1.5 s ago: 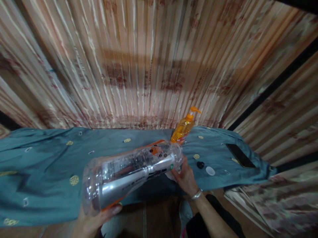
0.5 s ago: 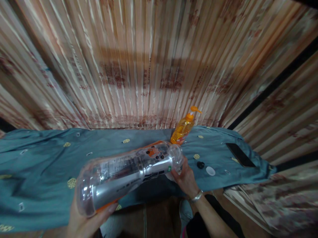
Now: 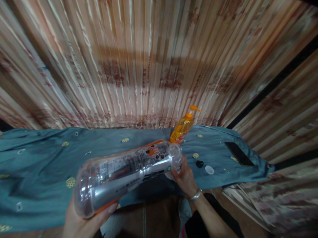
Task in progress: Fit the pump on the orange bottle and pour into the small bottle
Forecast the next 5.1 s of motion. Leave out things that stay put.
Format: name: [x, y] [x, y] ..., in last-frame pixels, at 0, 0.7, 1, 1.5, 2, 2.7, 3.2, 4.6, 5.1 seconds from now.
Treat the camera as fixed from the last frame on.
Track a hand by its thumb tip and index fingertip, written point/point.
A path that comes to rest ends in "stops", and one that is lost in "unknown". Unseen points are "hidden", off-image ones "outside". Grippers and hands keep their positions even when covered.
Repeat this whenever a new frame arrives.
left hand: [115, 191]/[100, 171] [115, 190]/[101, 167] [112, 192]/[101, 169] [111, 191]/[100, 169] [111, 191]/[96, 168] [106, 192]/[94, 166] [106, 195]/[96, 167] [116, 195]/[98, 165] [115, 195]/[95, 164]

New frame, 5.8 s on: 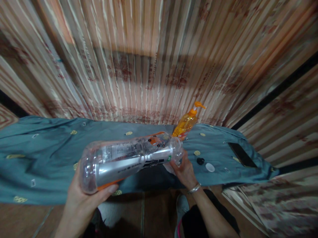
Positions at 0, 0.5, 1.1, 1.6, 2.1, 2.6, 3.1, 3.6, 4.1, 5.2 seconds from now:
left hand: [116, 177]/[99, 150] [113, 180]/[91, 148] [113, 180]/[91, 148] [113, 180]/[91, 148] [114, 180]/[92, 148] [114, 180]/[92, 147] [113, 179]/[93, 148] [114, 178]/[97, 150] [118, 179]/[100, 150] [116, 179]/[101, 150]

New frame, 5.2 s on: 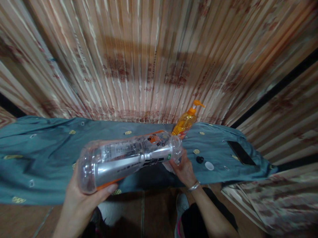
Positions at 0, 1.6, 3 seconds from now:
left hand: [115, 179]/[100, 150] [113, 174]/[99, 148] [111, 171]/[99, 146]

